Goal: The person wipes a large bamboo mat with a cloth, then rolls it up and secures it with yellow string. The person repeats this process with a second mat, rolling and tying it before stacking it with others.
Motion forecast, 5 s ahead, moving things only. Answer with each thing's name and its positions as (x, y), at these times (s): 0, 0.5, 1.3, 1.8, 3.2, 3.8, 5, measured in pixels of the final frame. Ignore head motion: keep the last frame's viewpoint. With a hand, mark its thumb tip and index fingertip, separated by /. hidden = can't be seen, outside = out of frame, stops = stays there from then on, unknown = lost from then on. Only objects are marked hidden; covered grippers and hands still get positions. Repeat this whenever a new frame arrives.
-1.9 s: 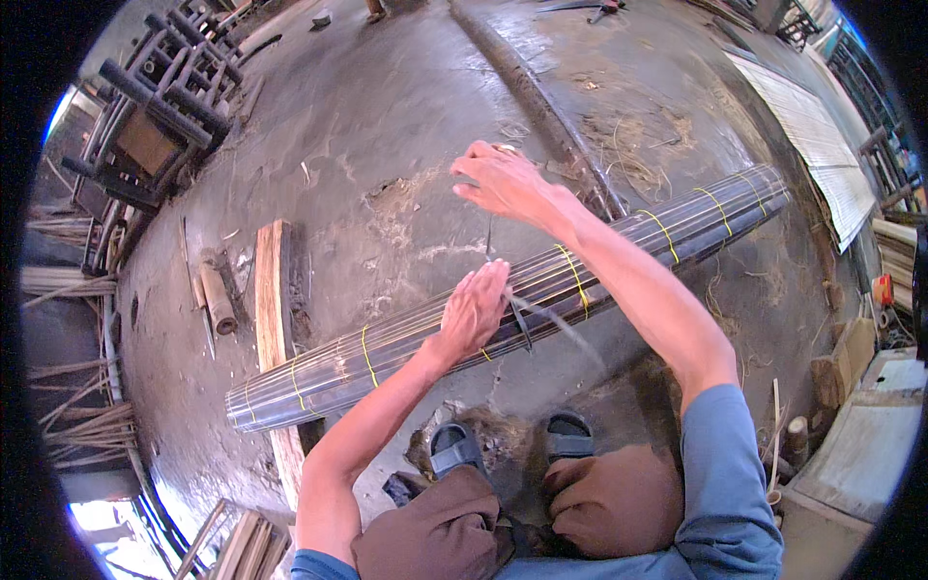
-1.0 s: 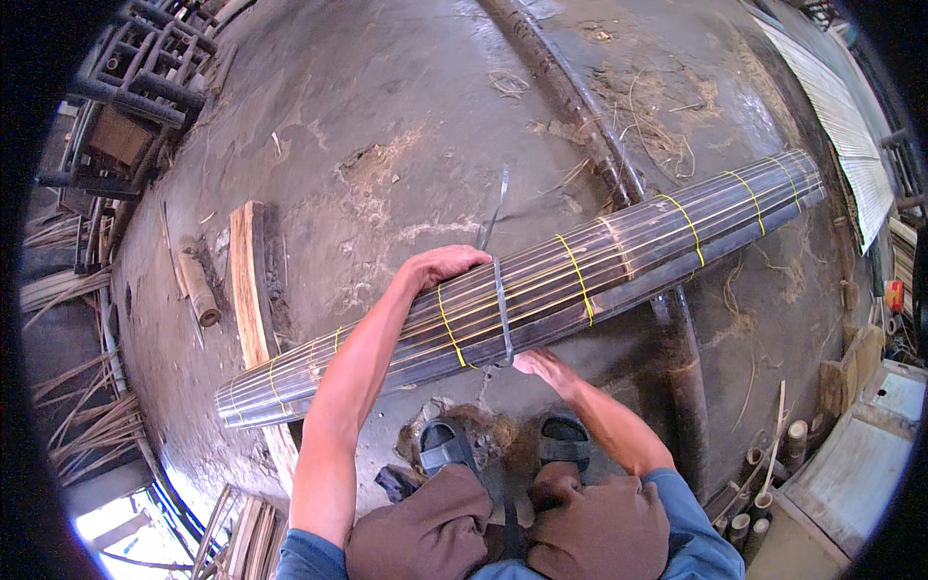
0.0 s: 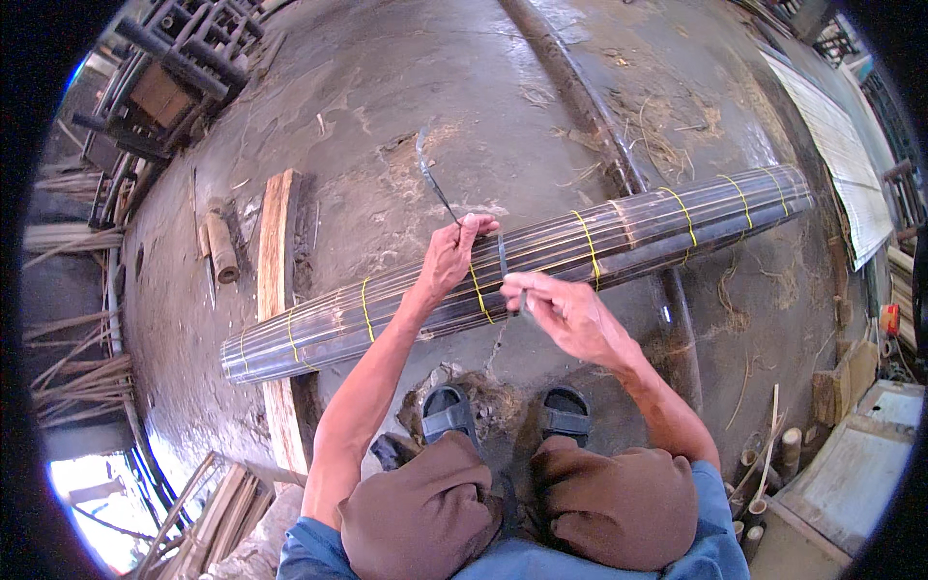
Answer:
dark rolled bamboo mat: (522, 265) (511, 270) (483, 282) (478, 287) (534, 272) stops
grey tying strap: (503, 265) (490, 262) (516, 279) (525, 289) (506, 308) (499, 295) (505, 295)
left hand: (473, 216)/(491, 223) (506, 266)/(520, 237) (509, 317)/(494, 262) (501, 315)/(497, 268) (507, 309)/(507, 294) (502, 308)/(501, 295) (501, 279)/(510, 251)
right hand: (529, 304)/(511, 281) (498, 273)/(489, 257) (509, 312)/(519, 329) (523, 320)/(530, 343) (523, 319)/(522, 322) (503, 306)/(517, 299) (542, 327)/(516, 317)

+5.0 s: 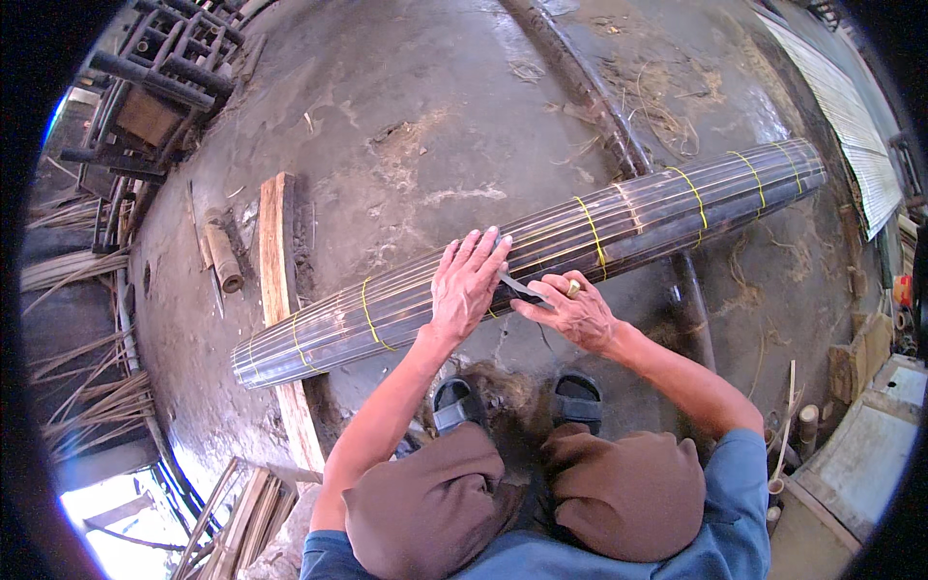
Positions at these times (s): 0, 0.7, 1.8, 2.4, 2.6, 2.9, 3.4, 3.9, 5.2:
dark rolled bamboo mat: (529, 257) (537, 256) (539, 251) (562, 246) (561, 245) (560, 242) (516, 262) (533, 270) hidden
grey tying strap: (509, 281) (503, 274) (499, 267) (486, 265) (487, 268) (489, 274) (516, 275) (516, 289) hidden
left hand: (501, 267)/(508, 237) (509, 290)/(521, 257) (502, 291)/(482, 243) (497, 302)/(481, 260) (493, 302)/(480, 260) (496, 303)/(486, 264) (474, 317)/(462, 288) (361, 353)/(364, 335) unknown
right hand: (547, 314)/(519, 305) (532, 331)/(512, 310) (516, 298)/(513, 278) (509, 295)/(509, 289) (511, 303)/(511, 291) (519, 309)/(517, 297) (567, 284)/(568, 274) (402, 256)/(441, 255) unknown

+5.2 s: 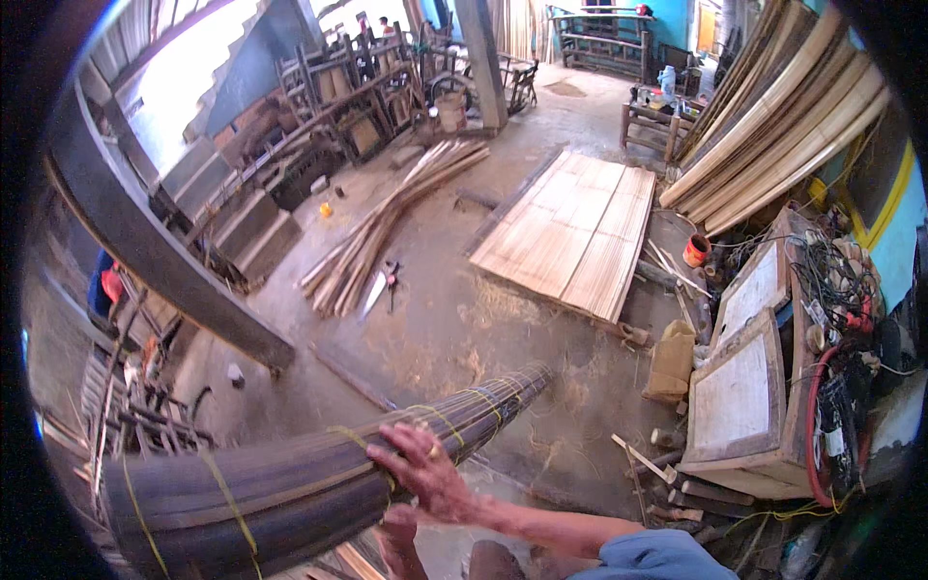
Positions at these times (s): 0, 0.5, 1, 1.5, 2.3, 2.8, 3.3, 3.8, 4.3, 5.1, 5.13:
dark rolled bamboo mat: (355, 476) (427, 194) (550, 130) (522, 134) (467, 72) (495, 131) (473, 101) (444, 152) (415, 258) (413, 261) (420, 259)
left hand: (368, 487)/(384, 458) (435, 269)/(445, 254) (520, 160)/(517, 150) (480, 177)/(496, 173) (448, 109)/(456, 105) (482, 190)/(480, 183) (479, 175)/(453, 159) (504, 195)/(516, 210) (454, 217)/(456, 245) (414, 202)/(420, 233) (424, 202)/(430, 232)
right hand: (385, 510)/(376, 446) (509, 215)/(502, 198) (598, 151)/(580, 149) (539, 148)/(584, 112) (492, 91)/(537, 48) (516, 134)/(540, 101) (543, 94)/(521, 92) (510, 137)/(497, 126) (480, 253)/(475, 277) (456, 262)/(458, 295) (464, 262)/(465, 293)

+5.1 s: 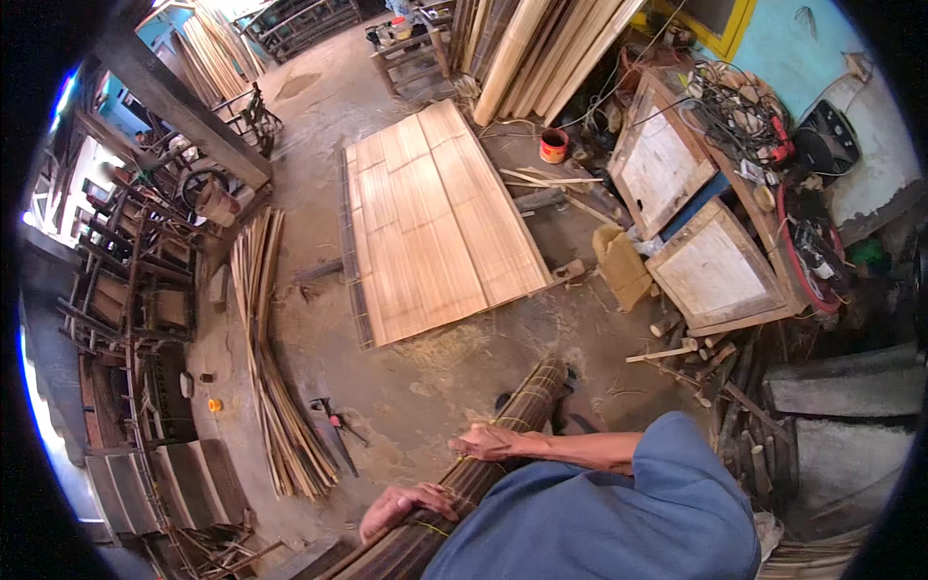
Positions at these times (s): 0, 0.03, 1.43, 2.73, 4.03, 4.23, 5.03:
dark rolled bamboo mat: (442, 507) (446, 499) (461, 211) (472, 52) outside outside (594, 27)
left hand: (398, 499)/(441, 510) (408, 491)/(449, 501) (443, 156)/(475, 184) (517, 2)/(525, 20) (575, 1)/(583, 11) (571, 30)/(575, 40) (531, 159)/(534, 170)
right hand: (445, 439)/(470, 449) (451, 432)/(472, 441) (455, 184)/(472, 205) (497, 54)/(495, 69) outside outside outside

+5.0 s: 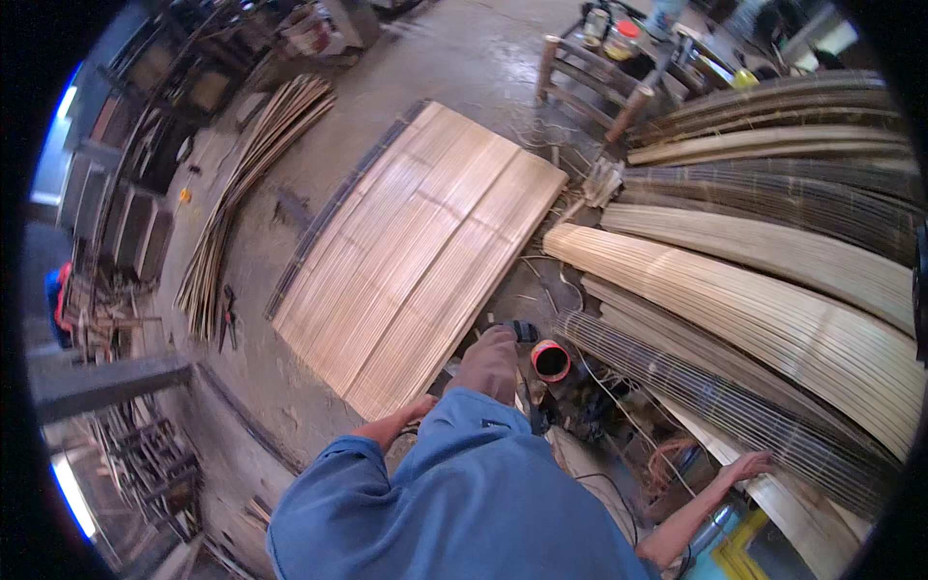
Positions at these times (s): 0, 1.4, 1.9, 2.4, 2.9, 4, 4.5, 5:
dark rolled bamboo mat: (710, 406) (738, 413) stops
left hand: (443, 409)/(442, 409) (404, 408)/(404, 413) (438, 326)/(435, 329) (556, 285)/(551, 287) (756, 441)/(776, 434) (790, 440)/(807, 432) (787, 451)/(800, 444) (791, 449)/(799, 444)
right hand: (771, 454)/(778, 466) (524, 453)/(522, 453) (543, 443)/(539, 441) (523, 470)/(514, 469) (704, 537)/(706, 526) (762, 436)/(765, 428) (764, 386)/(764, 374) (757, 417)/(754, 405)

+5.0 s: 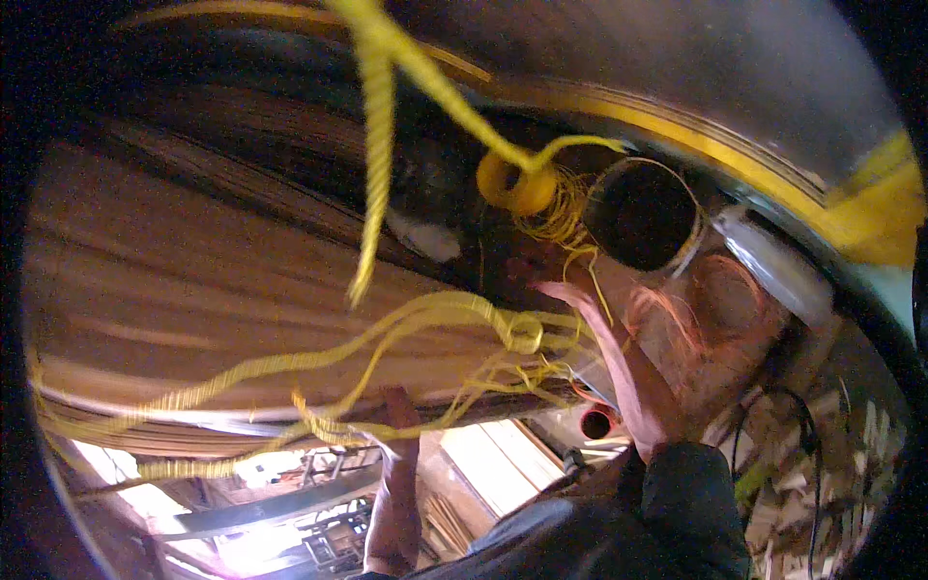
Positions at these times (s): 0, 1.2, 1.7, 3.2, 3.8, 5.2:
grey tying strap: hidden (715, 323) (581, 448) (502, 467) (497, 453) hidden
light bamboo mat with dark edge: (500, 464) (500, 464) (500, 464) (500, 464) (500, 464) (534, 504)
left hand: (400, 400)/(386, 392) (544, 479)/(543, 467) (567, 550)/(571, 551) (552, 543)/(560, 538) (530, 533)/(546, 530) (563, 500)/(563, 505)
right hand: (517, 288)/(509, 293) (694, 423)/(685, 424) (546, 455)/(549, 459) (473, 480)/(480, 477) (497, 476)/(497, 465) (532, 469)/(527, 466)

